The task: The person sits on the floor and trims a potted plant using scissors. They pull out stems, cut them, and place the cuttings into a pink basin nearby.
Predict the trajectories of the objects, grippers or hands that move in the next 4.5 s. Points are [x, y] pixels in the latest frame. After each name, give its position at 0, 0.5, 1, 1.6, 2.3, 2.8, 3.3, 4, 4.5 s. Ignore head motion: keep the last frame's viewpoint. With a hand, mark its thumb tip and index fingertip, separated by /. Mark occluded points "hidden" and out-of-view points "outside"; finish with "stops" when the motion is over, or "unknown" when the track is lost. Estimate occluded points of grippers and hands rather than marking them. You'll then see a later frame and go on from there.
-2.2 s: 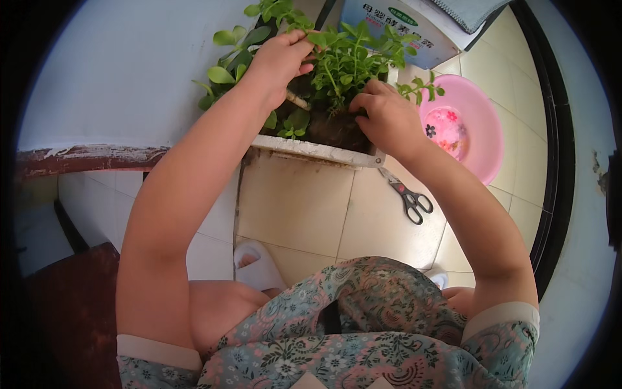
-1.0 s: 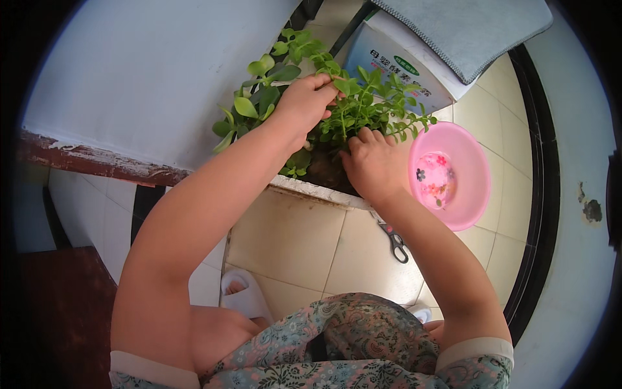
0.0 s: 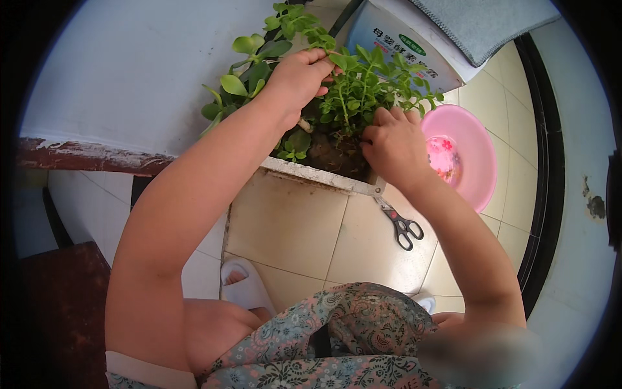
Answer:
broad-leaved succulent plant: [243, 78] [243, 82] [244, 81] [248, 78] [248, 79] [250, 84] [267, 97] [267, 97] [275, 104]
left hand: [331, 61]/[341, 63] [336, 63]/[345, 66] [338, 64]/[346, 64] [345, 60]/[351, 62] [346, 62]/[352, 65] [350, 68]/[358, 72] [331, 173]/[330, 158] [301, 170]/[284, 150] [302, 177]/[318, 155]
right hand: [375, 142]/[371, 140] [364, 133]/[368, 128] [384, 131]/[385, 130] [353, 142]/[350, 132] [360, 136]/[357, 128] [371, 147]/[362, 136] [377, 140]/[358, 107] [367, 138]/[355, 113] [367, 139]/[355, 109]

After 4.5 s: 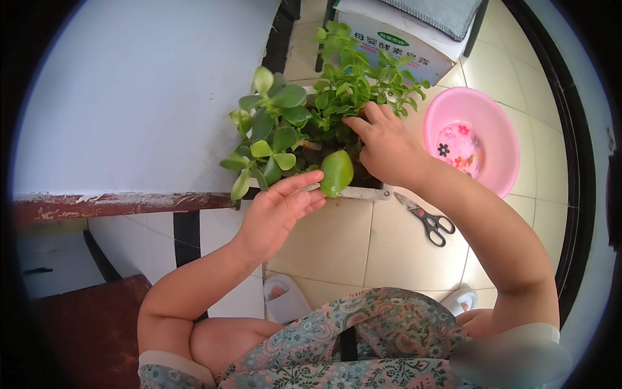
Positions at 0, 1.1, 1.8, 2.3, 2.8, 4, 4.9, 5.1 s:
long small-leaved plant stem: [401, 94] [390, 99] [397, 88] [397, 88] [397, 90] [405, 85] [403, 87] [414, 86]
broad-leaved succulent plant: [272, 134] [292, 126] [289, 135] [282, 134] [298, 127] [307, 136] [289, 135] [309, 145]
left hand: [304, 195]/[319, 172] [340, 216]/[340, 202] [271, 192]/[271, 183] [260, 193]/[261, 180] [261, 162]/[259, 152] [315, 192]/[316, 136] [263, 162]/[268, 124] [299, 187]/[297, 140]
right hand: [368, 146]/[350, 120] [379, 192]/[355, 148] [383, 162]/[368, 128] [384, 158]/[369, 126] [383, 160]/[370, 127] [392, 159]/[376, 129] [389, 151]/[375, 132] [394, 136]/[385, 122]

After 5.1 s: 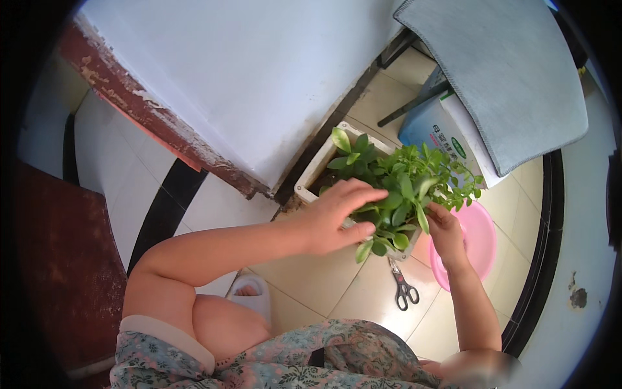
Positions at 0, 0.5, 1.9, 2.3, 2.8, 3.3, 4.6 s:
broad-leaved succulent plant: [389, 199] [375, 179] stops
left hand: [365, 225]/[383, 191] [373, 277]/[390, 274] [366, 200]/[361, 199] [367, 200]/[358, 201] [373, 205]/[366, 201] [376, 205]/[372, 200] [399, 213]/[395, 214]

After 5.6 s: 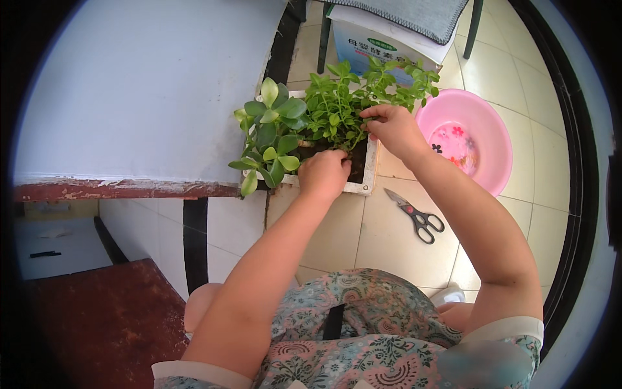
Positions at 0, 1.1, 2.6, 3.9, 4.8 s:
long small-leaved plant stem: [400, 92] [406, 105] stops
left hand: [347, 162]/[341, 160] [338, 154]/[330, 149] [331, 171]/[335, 152] [334, 166]/[321, 143] [352, 176]/[337, 178]
right hand: [369, 125]/[361, 116] [375, 139]/[367, 130] [377, 131]/[368, 120] [375, 134]/[367, 123] [367, 133]/[361, 121]

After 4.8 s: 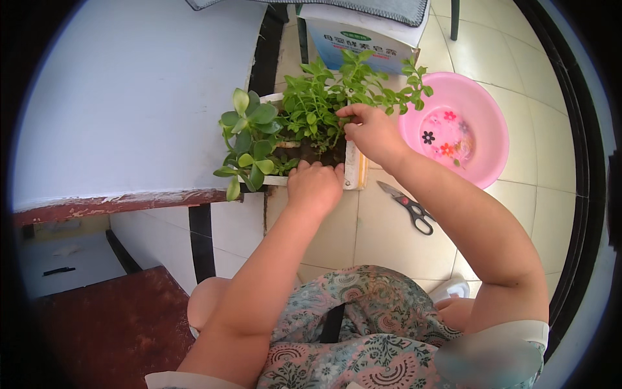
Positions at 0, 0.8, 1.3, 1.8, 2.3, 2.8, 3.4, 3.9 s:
long small-leaved plant stem: [389, 95] [310, 151] [297, 240] [315, 240] [333, 199] [347, 197] stops
left hand: [339, 172]/[325, 176] [340, 156]/[300, 104] [300, 246]/[320, 228] [309, 250]/[341, 236] [333, 198]/[350, 207] [361, 200]/[370, 207] [374, 207]/[379, 211] [373, 210]/[379, 210]
right hand: [349, 128]/[342, 116] [330, 182]/[318, 170] [376, 122]/[382, 109] [372, 98]/[371, 91] [369, 194]/[353, 181] [336, 151]/[336, 151] [352, 148]/[339, 147] [353, 145]/[344, 140]

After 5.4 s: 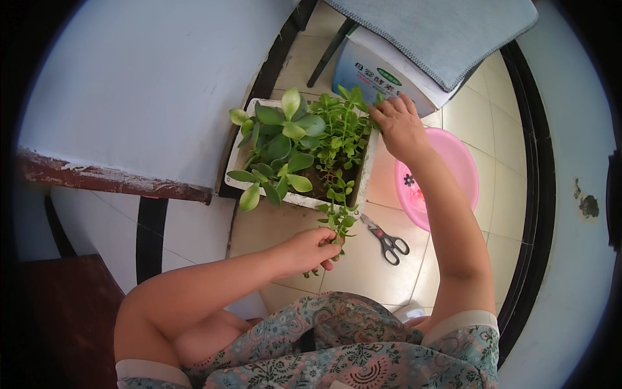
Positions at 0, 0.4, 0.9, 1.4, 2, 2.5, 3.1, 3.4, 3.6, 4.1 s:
left hand: [338, 246]/[340, 244] [330, 247]/[332, 241] [317, 248]/[313, 231] [323, 247]/[326, 223] [349, 241]/[362, 201] [346, 247]/[359, 215] [322, 231]/[338, 196] [317, 235]/[333, 216] [311, 238]/[326, 220] [299, 241]/[315, 220]
right hand: [388, 123]/[372, 106] [403, 146]/[400, 143] [387, 148]/[390, 106] [342, 120]/[354, 90] [396, 183]/[372, 170] [338, 123]/[347, 94] [371, 217]/[353, 212] [363, 145]/[357, 144] [357, 140]/[351, 140] [357, 147]/[355, 148]

